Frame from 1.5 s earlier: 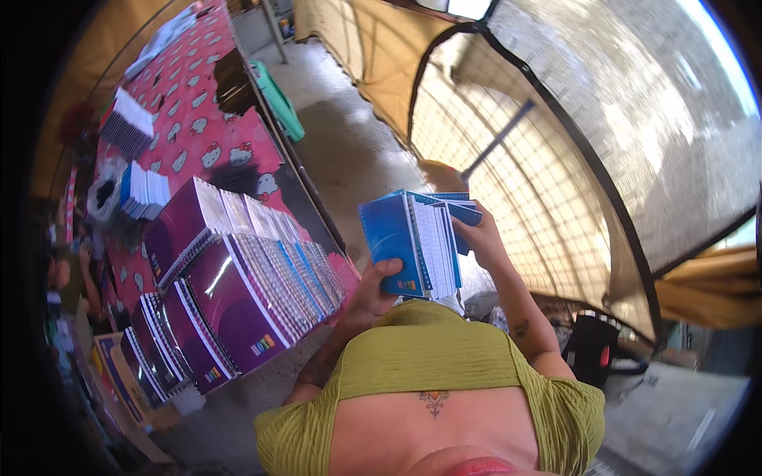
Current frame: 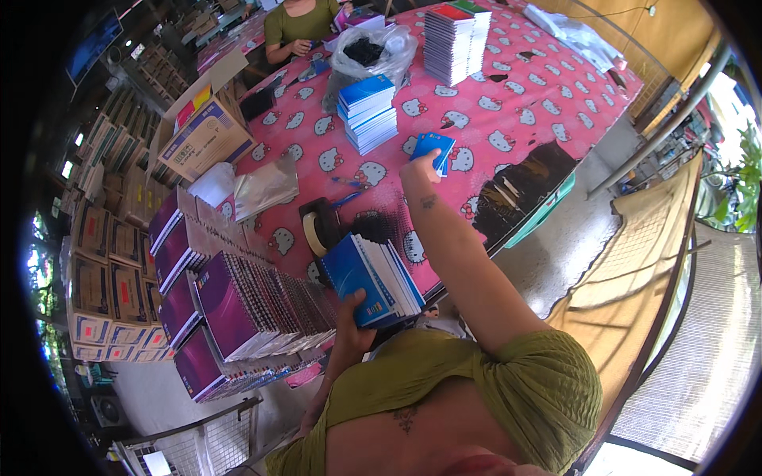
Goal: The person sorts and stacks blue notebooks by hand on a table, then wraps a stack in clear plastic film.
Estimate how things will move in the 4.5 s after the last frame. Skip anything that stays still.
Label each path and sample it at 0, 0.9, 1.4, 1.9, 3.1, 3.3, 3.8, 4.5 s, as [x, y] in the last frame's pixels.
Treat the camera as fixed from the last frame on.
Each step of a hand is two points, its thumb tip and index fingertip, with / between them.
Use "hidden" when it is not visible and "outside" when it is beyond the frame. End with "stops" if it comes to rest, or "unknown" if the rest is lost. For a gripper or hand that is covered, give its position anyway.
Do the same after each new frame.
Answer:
thick stack of blue notebooks: [369, 281] [390, 220] [418, 202] [416, 193] [382, 247] [385, 256] [400, 238] [447, 196]
small stack of blue notebooks: [432, 152] [413, 153] stops
small bunch of blue notebooks: hidden hidden hidden [460, 172] [403, 130] [403, 137] [408, 144] [412, 141]
left hand: [359, 291]/[366, 275] [381, 229]/[382, 213] [412, 213]/[410, 201] [419, 200]/[414, 191] [386, 254]/[375, 246] [388, 263]/[376, 254] [402, 246]/[391, 237] [447, 205]/[438, 197]
right hand: [441, 149]/[434, 174] [411, 203]/[408, 204] [444, 176]/[437, 185] [465, 152]/[457, 155] [412, 109]/[398, 115] [391, 116]/[387, 119] [393, 143]/[386, 136] [464, 187]/[461, 170]

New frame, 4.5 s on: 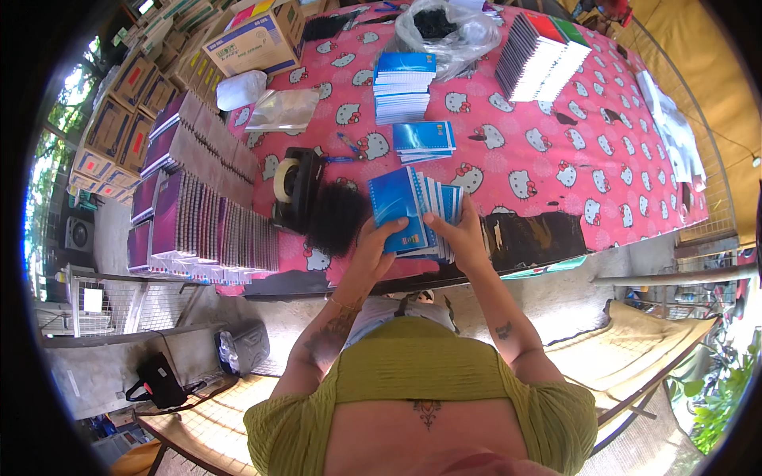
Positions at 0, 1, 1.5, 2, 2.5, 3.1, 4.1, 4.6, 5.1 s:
thick stack of blue notebooks: [411, 212] [416, 214] [419, 204] [433, 200] [422, 185] [443, 202] [439, 210] [437, 212] [440, 202]
left hand: [403, 222]/[405, 207] [405, 222]/[403, 207] [403, 210]/[394, 194] [409, 214]/[412, 210] [406, 194]/[403, 179] [418, 208]/[393, 178] [404, 220]/[400, 207] [420, 223]/[415, 175] [420, 212]/[420, 168]
right hand: [427, 213]/[445, 192] [435, 212]/[448, 200] [453, 206]/[467, 199] [456, 200]/[477, 194] [457, 202]/[466, 179] [456, 226]/[472, 194] [443, 242]/[475, 202] [437, 241]/[477, 195] [443, 223]/[469, 191]

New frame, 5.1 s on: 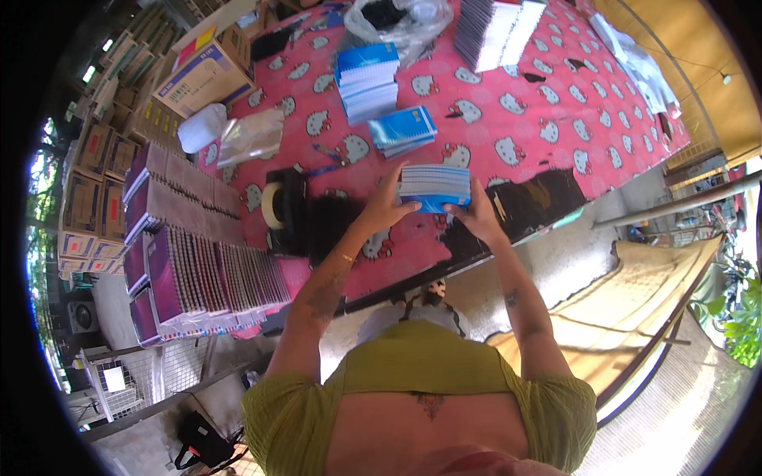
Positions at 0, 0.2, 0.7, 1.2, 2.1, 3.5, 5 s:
thick stack of blue notebooks: [435, 188] [409, 129] [402, 116] stops
green plastic stool: [560, 223] [560, 223] [562, 223] [563, 223] [489, 294] [492, 271] hidden
left hand: [417, 203]/[405, 159] [396, 139]/[386, 126] [379, 120]/[379, 117] [376, 220]/[371, 195] [441, 248]/[433, 223] [299, 237]/[268, 245] [402, 135]/[402, 120]
right hand: [443, 208]/[459, 170] [428, 127]/[432, 122] [416, 91]/[396, 107] [559, 228]/[551, 227] [460, 318]/[470, 309] [495, 275]/[496, 261] [483, 269]/[475, 265]

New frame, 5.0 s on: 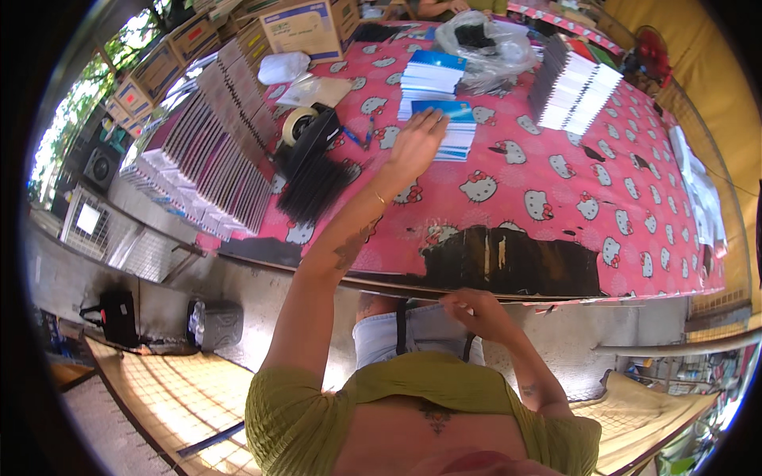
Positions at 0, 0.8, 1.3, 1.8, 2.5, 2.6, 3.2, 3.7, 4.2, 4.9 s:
blue notebook: [443, 112] [457, 231] [451, 230] [438, 227] [440, 226] [438, 230] [433, 241] [430, 237] [413, 243] [397, 247]
black spiral coil: hidden hidden [368, 173] [376, 207] [398, 212] [397, 213] [416, 228] [405, 224] [406, 233] [400, 241]
left hand: [437, 138]/[443, 123] [405, 205]/[398, 187] [369, 181]/[368, 172] [383, 202]/[384, 196] [397, 216]/[400, 205] [399, 219]/[402, 207] [409, 235]/[408, 212] [424, 266]/[408, 225] [424, 277]/[408, 238] [425, 279]/[408, 238]
right hand: [454, 311]/[449, 304] [464, 237]/[465, 225] [457, 235]/[456, 223] [445, 233]/[441, 218] [448, 232]/[443, 219] [447, 236]/[442, 223] [441, 243]/[438, 231] [433, 242]/[430, 230] [422, 249]/[416, 234] [415, 255]/[407, 234]

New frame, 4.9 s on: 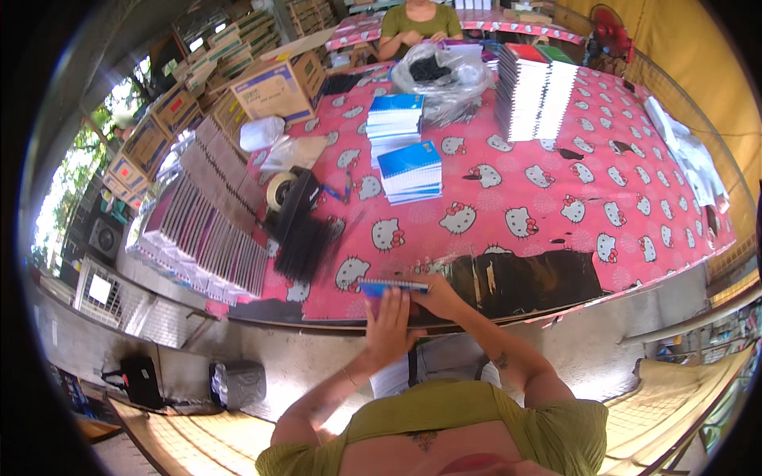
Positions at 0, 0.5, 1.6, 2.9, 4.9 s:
blue notebook: [393, 289] [387, 289] [431, 241] [506, 230] [506, 230]
blue notebook: [408, 158] [408, 158] [408, 158] [435, 267] [423, 287]
black spiral coil: hidden hidden hidden [347, 221] [394, 277]
left hand: [424, 316]/[400, 280] [421, 312]/[405, 279] [423, 251]/[418, 239] [349, 230]/[342, 227] [395, 284]/[392, 272]
right hand: [409, 294]/[398, 276] [407, 295]/[396, 277] [448, 258]/[455, 237] [444, 271]/[441, 260] [434, 288]/[427, 277]

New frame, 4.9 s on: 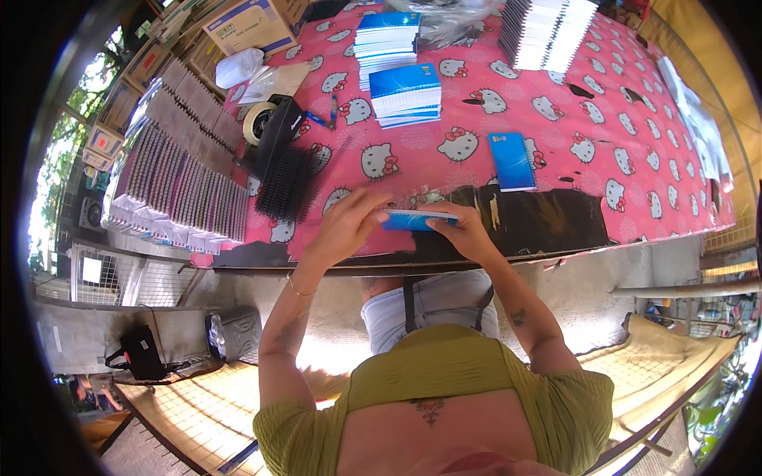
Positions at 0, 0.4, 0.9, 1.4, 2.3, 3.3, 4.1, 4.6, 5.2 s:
blue notebook: [418, 220] [414, 223] [408, 222] [404, 227] [426, 230] [512, 163] stops
blue notebook: [404, 80] [404, 80] [404, 80] [404, 80] [404, 80] [404, 80] [410, 80] [437, 209] [438, 204]
black spiral coil: [386, 211] [383, 208] [397, 212] [399, 218] [428, 222] [490, 160] stops
black spiral coil: hidden hidden hidden hidden hidden hidden hidden [370, 175] [390, 199]
left hand: [387, 218]/[384, 205] [412, 245]/[378, 209] [421, 252]/[391, 209] [429, 261]/[406, 218] [426, 230]/[424, 220] [500, 184]/[504, 171] [402, 109]/[413, 93] [385, 178]/[386, 164] [386, 201]/[386, 188]
right hand: [430, 222]/[423, 209] [427, 224]/[420, 208] [424, 230]/[416, 212] [422, 233]/[411, 215] [447, 224]/[442, 215] [532, 193]/[535, 171] [505, 186]/[513, 160] [450, 210]/[453, 189] [448, 208]/[444, 197]

